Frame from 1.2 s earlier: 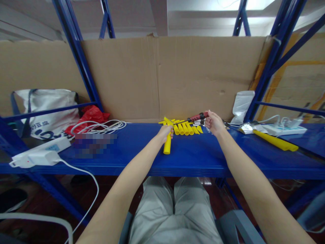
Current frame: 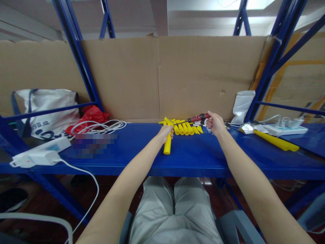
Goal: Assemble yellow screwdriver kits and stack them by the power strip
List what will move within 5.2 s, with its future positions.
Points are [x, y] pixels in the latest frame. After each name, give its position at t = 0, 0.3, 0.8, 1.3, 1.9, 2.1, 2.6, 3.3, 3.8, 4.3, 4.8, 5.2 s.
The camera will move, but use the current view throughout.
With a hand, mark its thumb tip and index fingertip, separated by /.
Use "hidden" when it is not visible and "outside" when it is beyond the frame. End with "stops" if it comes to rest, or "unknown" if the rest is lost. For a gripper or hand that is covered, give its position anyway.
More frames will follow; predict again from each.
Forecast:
red and black screwdriver: [197, 118] [196, 117] [196, 118] [199, 118] [196, 124] [194, 124] [188, 128] [181, 134] stops
right hand: [206, 109]/[211, 115] [205, 109]/[208, 114] [206, 109]/[210, 115] [208, 108]/[215, 115] [203, 112]/[209, 117] [200, 113]/[208, 118] [193, 123]/[197, 125] [186, 135]/[190, 132] [186, 138]/[190, 134] [192, 133]/[194, 133] [213, 132]/[209, 130] [212, 133]/[213, 131]

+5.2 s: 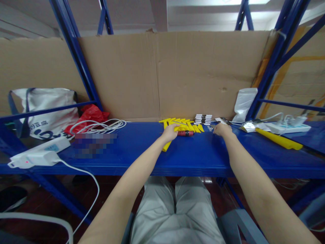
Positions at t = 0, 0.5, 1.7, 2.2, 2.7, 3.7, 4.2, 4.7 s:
left hand: [176, 131]/[180, 125] [177, 131]/[181, 126] [178, 132]/[183, 126] [181, 132]/[186, 127] [181, 133]/[187, 129] [179, 134]/[186, 125] [177, 134]/[187, 123] [182, 133]/[178, 117]
right hand: [213, 131]/[214, 129] [212, 131]/[210, 130] [201, 125]/[199, 126] [187, 127]/[188, 129] [189, 128]/[189, 130] [188, 124]/[190, 128] [195, 118]/[192, 123] [214, 129]/[210, 128]

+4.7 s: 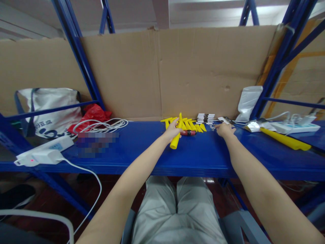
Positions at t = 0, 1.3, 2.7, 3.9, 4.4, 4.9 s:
left hand: [184, 132]/[180, 116] [185, 133]/[182, 118] [189, 137]/[189, 121] [188, 135]/[189, 121] [185, 130]/[182, 117] [184, 128]/[180, 116]
right hand: [217, 128]/[213, 127] [216, 130]/[214, 127] [190, 122]/[192, 123] [189, 121]/[192, 119] [195, 122]/[197, 125] [192, 135]/[193, 134]

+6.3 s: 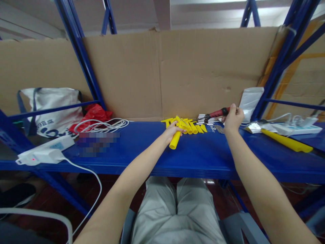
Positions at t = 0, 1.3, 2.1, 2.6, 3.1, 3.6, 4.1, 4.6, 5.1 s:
red and black screwdriver: [214, 115] [213, 114] [206, 114] [203, 113] [203, 114] [203, 115] [202, 113] stops
left hand: [184, 130]/[180, 119] [186, 132]/[186, 122] [183, 131]/[180, 120] stops
right hand: [233, 102]/[223, 107] [229, 103]/[227, 111] [218, 103]/[217, 107] [215, 104]/[218, 109] [214, 104]/[213, 110] [213, 105]/[216, 113] [213, 104]/[214, 111] [216, 104]/[217, 111] [217, 103]/[220, 112]

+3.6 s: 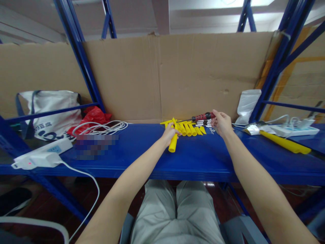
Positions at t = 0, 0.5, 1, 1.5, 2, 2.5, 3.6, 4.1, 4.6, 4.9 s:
yellow plastic scraper handle: [174, 139] [174, 139] [174, 139] [174, 139] [176, 137] [176, 130] [175, 136] stops
left hand: [180, 133]/[176, 122] [179, 133]/[176, 122] [181, 134]/[176, 122] [181, 134]/[177, 122] [184, 132]/[179, 120] [181, 126]/[179, 114] [180, 131]/[175, 118] stops

